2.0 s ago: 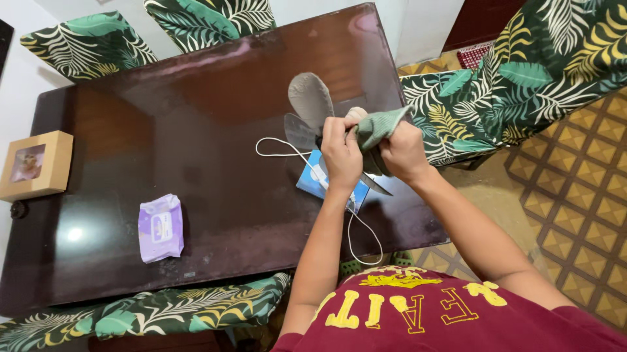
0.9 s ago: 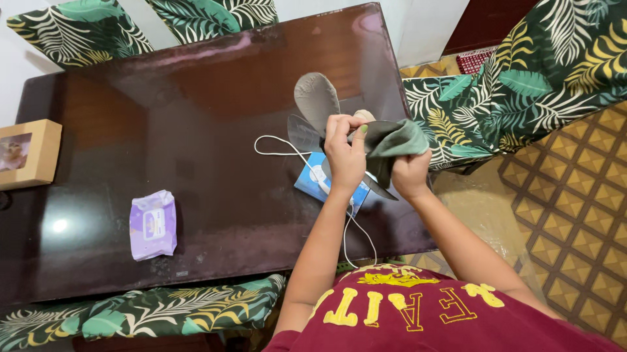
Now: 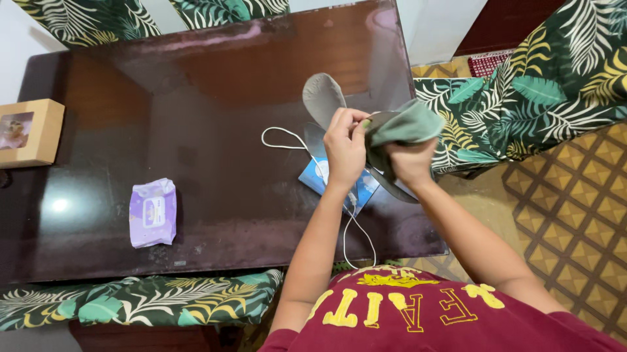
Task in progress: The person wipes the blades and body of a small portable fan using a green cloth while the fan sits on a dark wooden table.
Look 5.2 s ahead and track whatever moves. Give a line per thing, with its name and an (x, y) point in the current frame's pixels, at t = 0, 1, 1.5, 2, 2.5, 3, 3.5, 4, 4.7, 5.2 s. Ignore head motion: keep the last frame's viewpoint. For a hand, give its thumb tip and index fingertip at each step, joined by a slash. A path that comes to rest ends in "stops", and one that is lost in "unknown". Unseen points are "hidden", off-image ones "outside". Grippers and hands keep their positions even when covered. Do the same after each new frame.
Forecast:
green cloth: (403, 128) (391, 139) (390, 148) (403, 126) (396, 128) (375, 146) (398, 158) (416, 160) (398, 156) (388, 150)
small portable fan: (350, 140) (348, 139) (349, 142) (358, 150) (352, 146) (357, 142) (361, 139) (353, 140) stops
left hand: (365, 119)/(366, 117) (363, 119)/(365, 116) (367, 122)/(367, 116) (361, 147)/(355, 133) (362, 149)/(365, 133) (370, 162)/(364, 136) (369, 163)/(375, 140) (369, 159)/(366, 134) (367, 157)/(359, 130) (367, 156)/(356, 133)
right hand: (383, 141)/(390, 125) (373, 143)/(372, 136) (371, 142)/(369, 137) (401, 123)/(401, 113) (376, 143)/(379, 134) (372, 152)/(366, 149) (393, 165)/(382, 158) (408, 152)/(406, 147) (389, 151)/(390, 142) (383, 146)/(383, 134)

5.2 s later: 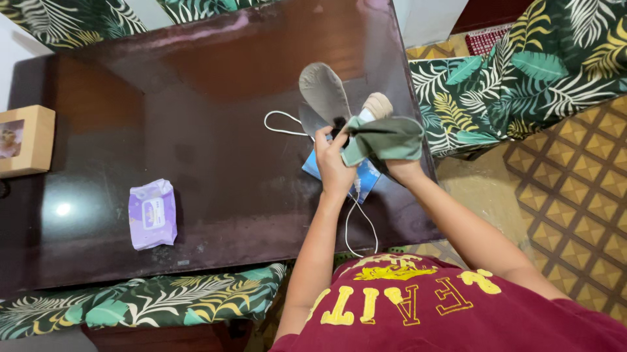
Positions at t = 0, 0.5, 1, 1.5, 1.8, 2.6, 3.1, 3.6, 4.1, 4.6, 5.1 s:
green cloth: (384, 142) (412, 130) (404, 133) (412, 129) (384, 148) (487, 154) (486, 155) (457, 152) (459, 133) (392, 149) (406, 151)
small portable fan: (346, 135) (350, 139) (351, 138) (350, 139) (346, 136) (351, 134) (350, 131) (342, 132) (356, 135) (357, 135) (362, 137)
left hand: (362, 150)/(349, 127) (367, 151)/(352, 126) (370, 154)/(352, 127) (366, 149)/(349, 127) (363, 153)/(351, 127) (362, 157)/(365, 134) (453, 180)/(452, 150) (355, 135)/(318, 126) (365, 150)/(361, 130) (361, 149)/(368, 132) (374, 156)/(372, 132)
right hand: (379, 138)/(377, 126) (392, 125)/(391, 121) (385, 130)/(384, 116) (391, 128)/(393, 120) (370, 140)/(372, 124) (497, 132)/(480, 123) (469, 160)/(459, 145) (498, 132)/(462, 116) (455, 120)/(446, 105) (375, 158)/(372, 150) (394, 157)/(388, 152)

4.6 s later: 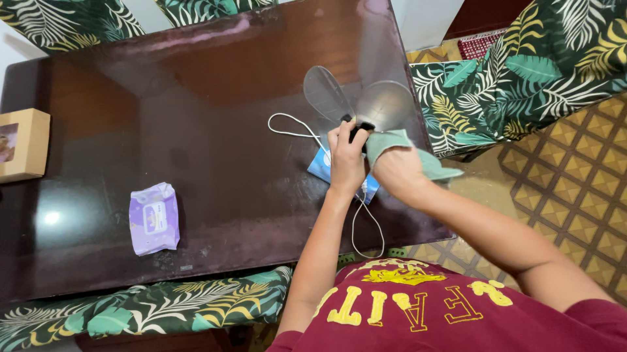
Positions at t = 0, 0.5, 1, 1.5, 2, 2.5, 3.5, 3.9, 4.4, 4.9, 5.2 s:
green cloth: (394, 147) (409, 149) (418, 149) (414, 150) (406, 152) (423, 164) (611, 275) (580, 297) (579, 311) (554, 251) (550, 259)
small portable fan: (360, 133) (365, 135) (358, 136) (353, 137) (349, 136) (349, 135) (336, 139) stops
left hand: (363, 148)/(370, 130) (376, 155)/(374, 130) (369, 151)/(358, 128) (364, 150)/(350, 128) (365, 145)/(344, 127) (363, 141)/(341, 124) (507, 213)/(512, 210) (555, 242)/(551, 244) (557, 255)/(548, 259) (567, 238)/(566, 238) (569, 228)/(571, 236)
right hand: (377, 156)/(375, 148) (397, 155)/(391, 150) (403, 153)/(403, 152) (390, 157)/(389, 138) (398, 153)/(398, 145) (414, 167)/(414, 162) outside outside outside/(619, 301) (588, 303)/(604, 302) (566, 287)/(566, 283)

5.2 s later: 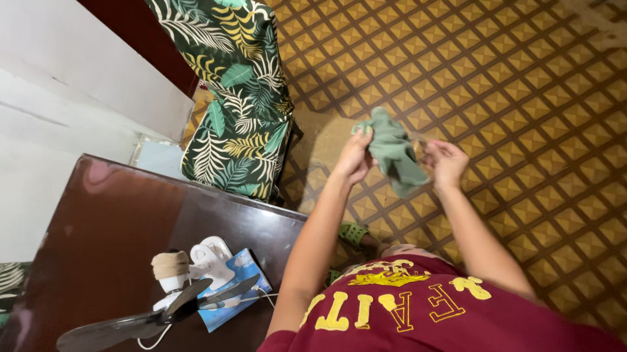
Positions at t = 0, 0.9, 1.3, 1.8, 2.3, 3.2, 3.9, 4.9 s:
green cloth: (394, 152) (397, 133) (379, 140) (370, 152) (271, 223) (257, 233) (264, 233) (254, 268)
small portable fan: (178, 303) (178, 303) (178, 303) (178, 303) (178, 303) (207, 292) stops
left hand: (374, 127)/(383, 127) (367, 125)/(388, 137) (342, 121)/(347, 126) (338, 145)/(313, 137) (241, 273)/(223, 277) (233, 275)/(196, 279) (231, 277)/(200, 281) (234, 276)/(202, 284)
right hand: (427, 144)/(425, 141) (418, 133)/(401, 129) (425, 126)/(402, 129) (357, 147)/(340, 144) (258, 209)/(243, 216) (251, 253)/(239, 249) (250, 253)/(242, 247) (228, 279)/(233, 277)

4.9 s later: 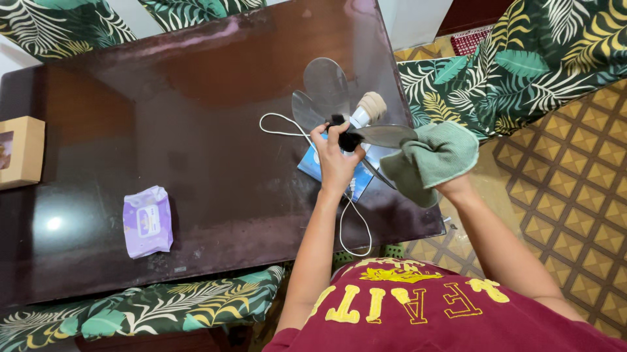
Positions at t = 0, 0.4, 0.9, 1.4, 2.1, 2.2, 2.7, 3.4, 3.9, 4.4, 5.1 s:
green cloth: (433, 161) (465, 150) (398, 148) (431, 146) (425, 155) (456, 151) (377, 159) (380, 162) (393, 166) (390, 160) (416, 143)
left hand: (360, 146)/(345, 123) (359, 144)/(343, 120) (357, 141)/(340, 117) (358, 142)/(341, 119) (360, 143)/(342, 121) (362, 143)/(345, 121) (359, 143)/(363, 131) (356, 150)/(364, 135) (360, 152)/(357, 133) (361, 151)/(353, 131) (360, 146)/(340, 125)
right hand: (407, 143)/(409, 147) (461, 129)/(453, 141) (379, 142)/(380, 140) (399, 146)/(402, 143) (396, 142)/(397, 138) (431, 128)/(427, 133) (370, 168)/(368, 159) (378, 170)/(374, 164) (388, 170)/(386, 165) (386, 161)/(385, 159) (422, 132)/(412, 124)

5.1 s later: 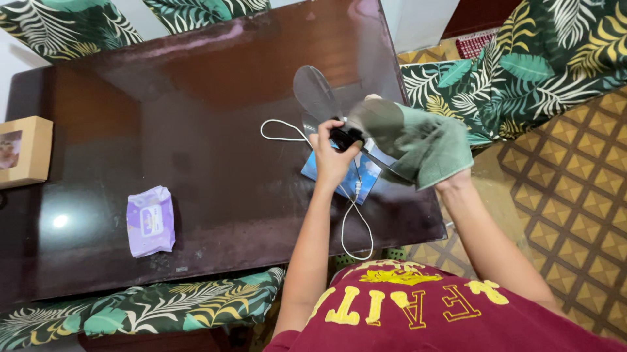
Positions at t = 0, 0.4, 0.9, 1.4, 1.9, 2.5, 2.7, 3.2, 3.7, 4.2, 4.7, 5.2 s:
green cloth: (416, 142) (383, 131) (382, 136) (395, 135) (366, 119) (365, 123) (371, 109) (361, 107) (433, 87) (386, 116) (428, 105) (389, 154)
left hand: (360, 145)/(340, 124) (358, 139)/(332, 123) (358, 140)/(337, 125) (366, 139)/(335, 118) (366, 142)/(338, 121) (369, 144)/(339, 123) (370, 145)/(339, 123) (367, 143)/(337, 124) (368, 140)/(338, 123) (372, 143)/(340, 126) (373, 145)/(343, 125) (363, 143)/(355, 126)
right hand: (422, 131)/(412, 123) (373, 117)/(357, 114) (366, 125)/(355, 122) (393, 123)/(390, 113) (364, 143)/(349, 131) (366, 146)/(356, 138) (373, 126)/(361, 120) (368, 111)/(371, 80) (461, 57)/(434, 57) (368, 135)/(372, 116) (416, 97)/(423, 94) (389, 147)/(392, 142)

